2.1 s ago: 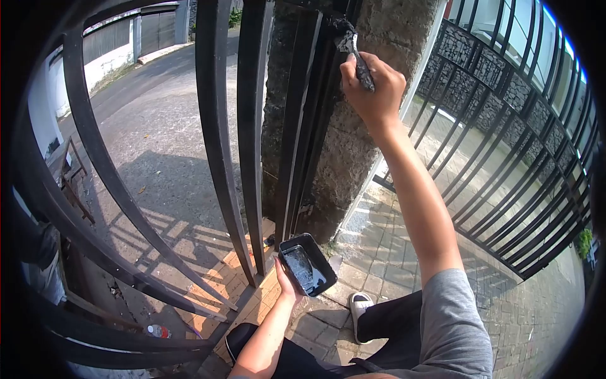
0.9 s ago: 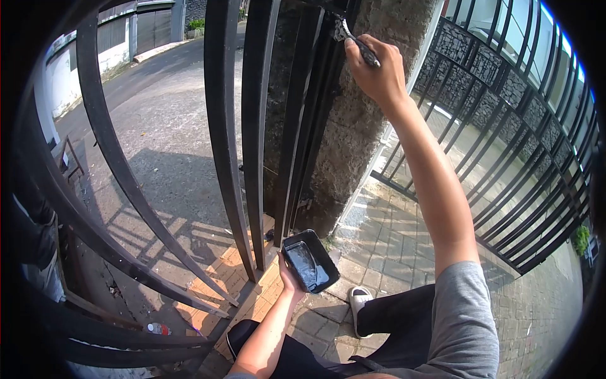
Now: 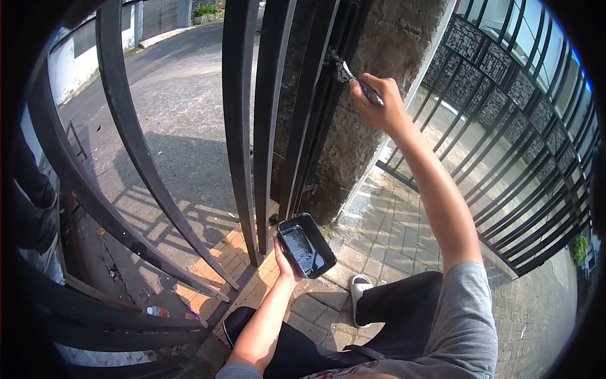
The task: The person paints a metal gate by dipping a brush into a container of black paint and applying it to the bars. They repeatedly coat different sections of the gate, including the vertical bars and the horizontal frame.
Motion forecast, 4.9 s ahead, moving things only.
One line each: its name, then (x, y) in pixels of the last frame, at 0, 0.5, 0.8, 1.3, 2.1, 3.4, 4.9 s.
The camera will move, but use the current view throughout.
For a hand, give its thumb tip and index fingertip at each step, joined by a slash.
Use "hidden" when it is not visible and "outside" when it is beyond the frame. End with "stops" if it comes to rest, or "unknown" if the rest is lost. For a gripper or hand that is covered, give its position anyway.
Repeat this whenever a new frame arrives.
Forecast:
paintbrush with paint-stained handle: (352, 79) (350, 92) (342, 110) (327, 135) (325, 163) (329, 146) (315, 156)
black plastic paint container: (306, 246) (302, 250) (298, 251) (299, 252) (290, 254) (282, 257) (287, 260)
left hand: (274, 236)/(298, 225) (270, 240)/(293, 228) (267, 243)/(288, 231) (268, 243)/(289, 232) (260, 244)/(281, 235) (251, 248)/(272, 238) (256, 249)/(280, 240)
right hand: (350, 86)/(359, 93) (347, 97)/(357, 109) (341, 110)/(347, 117) (324, 138)/(334, 142) (326, 166)/(330, 166) (325, 155)/(334, 161) (313, 155)/(323, 160)

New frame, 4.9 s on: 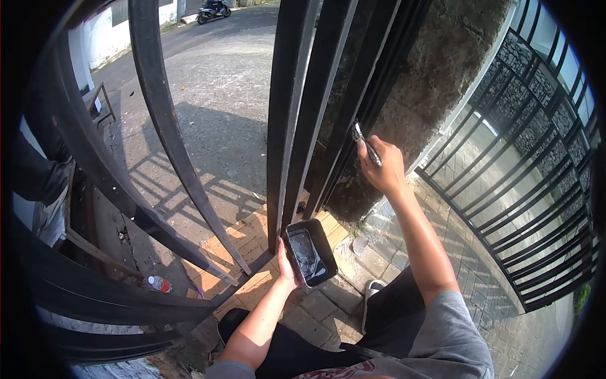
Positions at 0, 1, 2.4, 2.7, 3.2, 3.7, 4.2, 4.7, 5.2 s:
paintbrush with paint-stained handle: (364, 143) (357, 145) (416, 65) (423, 54) (435, 37) (450, 27) (410, 60) (374, 118) (369, 155)
black plastic paint container: (311, 253) (311, 253) (340, 251) (338, 251) (335, 251) (338, 254) stops
left hand: (279, 236)/(306, 229) (281, 235)/(307, 229) (313, 230)/(343, 228) unknown
right hand: (362, 141)/(371, 149) (353, 148)/(361, 147) (413, 66)/(417, 74) (417, 58)/(422, 72) (428, 42)/(430, 54) (443, 32)/(444, 40) (405, 52)/(416, 66) (370, 122)/(382, 125) (367, 163)/(378, 168)

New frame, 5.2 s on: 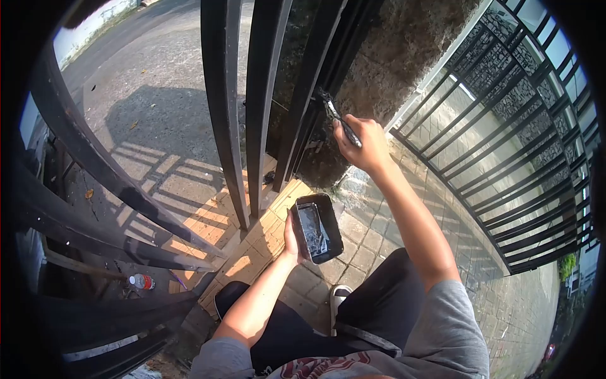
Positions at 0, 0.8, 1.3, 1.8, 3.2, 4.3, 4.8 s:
paintbrush with paint-stained handle: (337, 117) (312, 143) (319, 185) (301, 217) (307, 152) (310, 153) (313, 146)
black plastic paint container: (317, 228) (292, 224) (280, 224) (283, 225) (281, 232) (282, 233) (285, 233)
left hand: (288, 207)/(320, 202) (255, 213)/(282, 202) (239, 212)/(269, 195) (241, 215)/(269, 197) (239, 223)/(266, 209) (242, 223)/(269, 210) (247, 222)/(273, 210)
right hand: (336, 126)/(349, 131) (310, 154)/(311, 135) (320, 188)/(317, 183) (303, 222)/(300, 215) (306, 161)/(305, 147) (309, 167)/(311, 157) (313, 165)/(312, 145)

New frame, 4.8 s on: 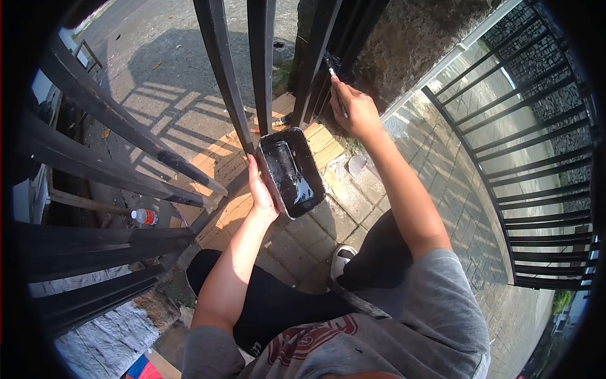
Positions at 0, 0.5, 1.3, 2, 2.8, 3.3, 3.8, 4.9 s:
paintbrush with paint-stained handle: (335, 81) (331, 97) (334, 104) (336, 94) (315, 114) (324, 105) (336, 127) (306, 167)
left hand: (249, 154)/(281, 146) (247, 151)/(280, 139) (252, 149)/(284, 138) (254, 148)/(283, 138) (247, 150)/(276, 140) (247, 150)/(280, 141) (246, 152)/(276, 139) (245, 146)/(281, 132)
right hand: (332, 101)/(333, 79) (332, 113)/(331, 99) (336, 118)/(332, 103) (337, 109)/(334, 98) (316, 126)/(318, 122) (323, 114)/(325, 108) (345, 126)/(345, 127) (315, 171)/(312, 168)

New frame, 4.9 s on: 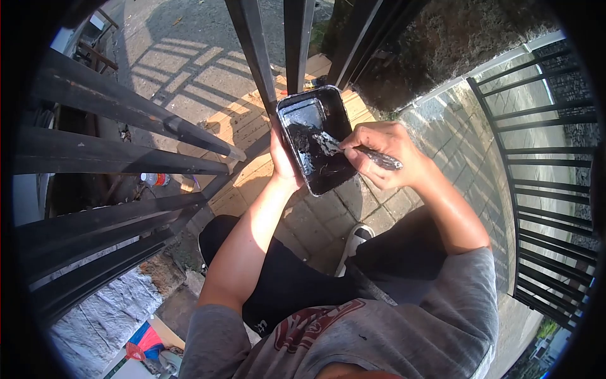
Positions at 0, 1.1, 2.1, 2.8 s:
paintbrush with paint-stained handle: (344, 149) (354, 143) (369, 85) (355, 88)
black plastic paint container: (319, 140) (323, 157) (300, 140) (310, 143)
left hand: (269, 112)/(315, 99) (279, 117)/(324, 114) (242, 119)/(287, 104) (254, 124)/(288, 108)
right hand: (353, 155)/(350, 151) (357, 145)/(354, 150) (369, 92)/(373, 91) (351, 99)/(359, 96)

